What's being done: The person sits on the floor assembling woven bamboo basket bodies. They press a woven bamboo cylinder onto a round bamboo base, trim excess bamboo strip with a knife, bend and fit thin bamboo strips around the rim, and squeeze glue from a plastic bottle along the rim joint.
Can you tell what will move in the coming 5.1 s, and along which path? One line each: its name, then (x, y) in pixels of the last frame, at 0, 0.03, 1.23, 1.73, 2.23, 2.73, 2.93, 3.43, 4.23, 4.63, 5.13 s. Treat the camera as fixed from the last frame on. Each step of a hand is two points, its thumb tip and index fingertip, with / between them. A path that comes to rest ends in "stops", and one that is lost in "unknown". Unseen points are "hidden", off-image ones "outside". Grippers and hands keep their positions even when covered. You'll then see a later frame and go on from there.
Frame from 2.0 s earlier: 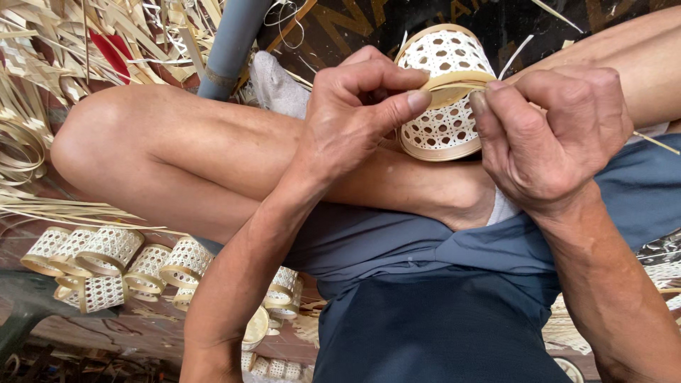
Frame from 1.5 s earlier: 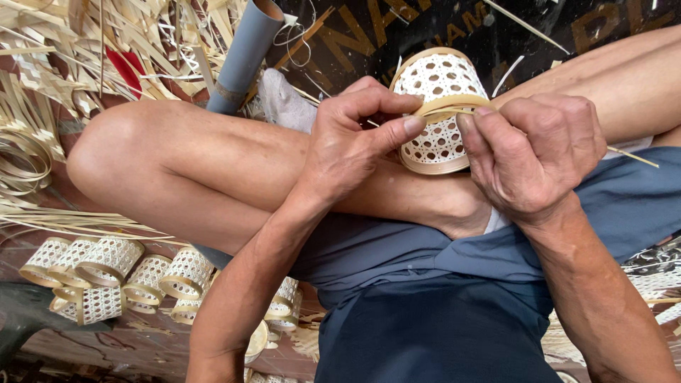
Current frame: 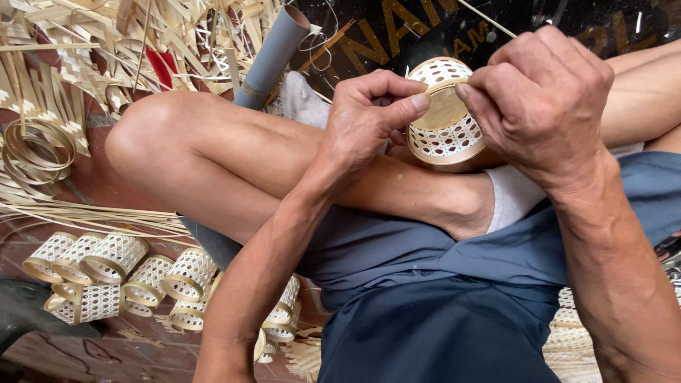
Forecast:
woven bamboo basket: (447, 112) (446, 111) (453, 113) (451, 113) (453, 111) (453, 111) (453, 113) (448, 109) (446, 100) (448, 96) (458, 90)
thin bamboo sliver: hidden hidden hidden (402, 187) (403, 178) (396, 194) (397, 199) (377, 222) hidden hidden hidden
left hand: (424, 99)/(424, 93) (424, 99)/(424, 93) (421, 100)/(446, 77) (421, 98)/(440, 81) (420, 103)/(437, 87) (426, 89)/(423, 85) (429, 88)/(425, 84) (423, 95)/(420, 82) (362, 149)/(362, 122) (415, 109)/(403, 85) (424, 105)/(411, 98)
right hand: (476, 90)/(489, 92) (476, 91)/(489, 93) (482, 53)/(492, 48) (483, 57)/(478, 44) (448, 73)/(448, 77) (450, 81)/(464, 69) (456, 82)/(475, 77) (459, 77)/(480, 77) (500, 93)/(493, 81) (490, 94)/(497, 88) (480, 113)/(505, 95)

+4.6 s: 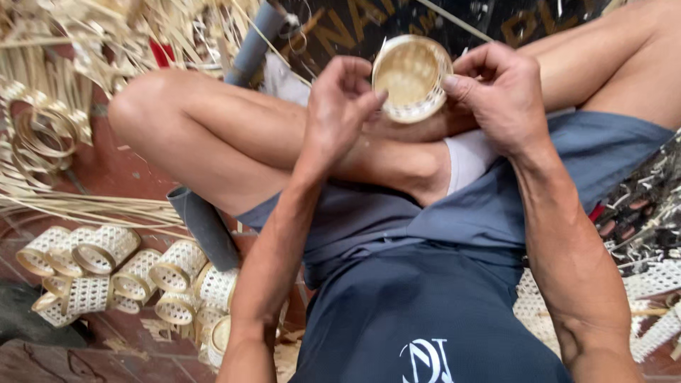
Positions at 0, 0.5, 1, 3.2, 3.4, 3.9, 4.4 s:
woven bamboo basket: (412, 79) (420, 72) (417, 68) (473, 159) (489, 211) (499, 238) (501, 242)
plastic glue bottle with red cap: hidden hidden hidden hidden outside (633, 196) (647, 219)
left hand: (384, 90)/(374, 71) (391, 86)/(380, 82) (394, 87)/(378, 76) (457, 241)/(438, 108) (455, 276)/(458, 144) (461, 288)/(474, 165) (462, 290)/(478, 174)
right hand: (447, 75)/(453, 70) (439, 91)/(460, 76) (432, 92)/(457, 71) unknown

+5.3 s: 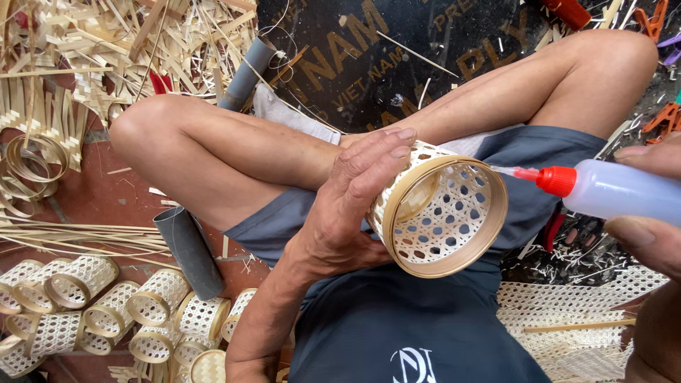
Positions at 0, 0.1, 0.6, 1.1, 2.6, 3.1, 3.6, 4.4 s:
woven bamboo basket: (438, 211) (437, 211) (431, 202) (404, 180) (447, 174) (452, 182) (460, 195) (437, 222)
plastic glue bottle with red cap: (609, 193) (611, 191) (609, 182) (591, 226) (558, 229) (562, 232) (562, 202) (512, 219)
left hand: (424, 239)/(401, 156) (424, 238)/(403, 155) (425, 221)/(386, 148) (406, 188)/(346, 131) (440, 239)/(401, 124) (441, 244)/(412, 127) (442, 251)/(424, 138) (420, 266)/(409, 151)

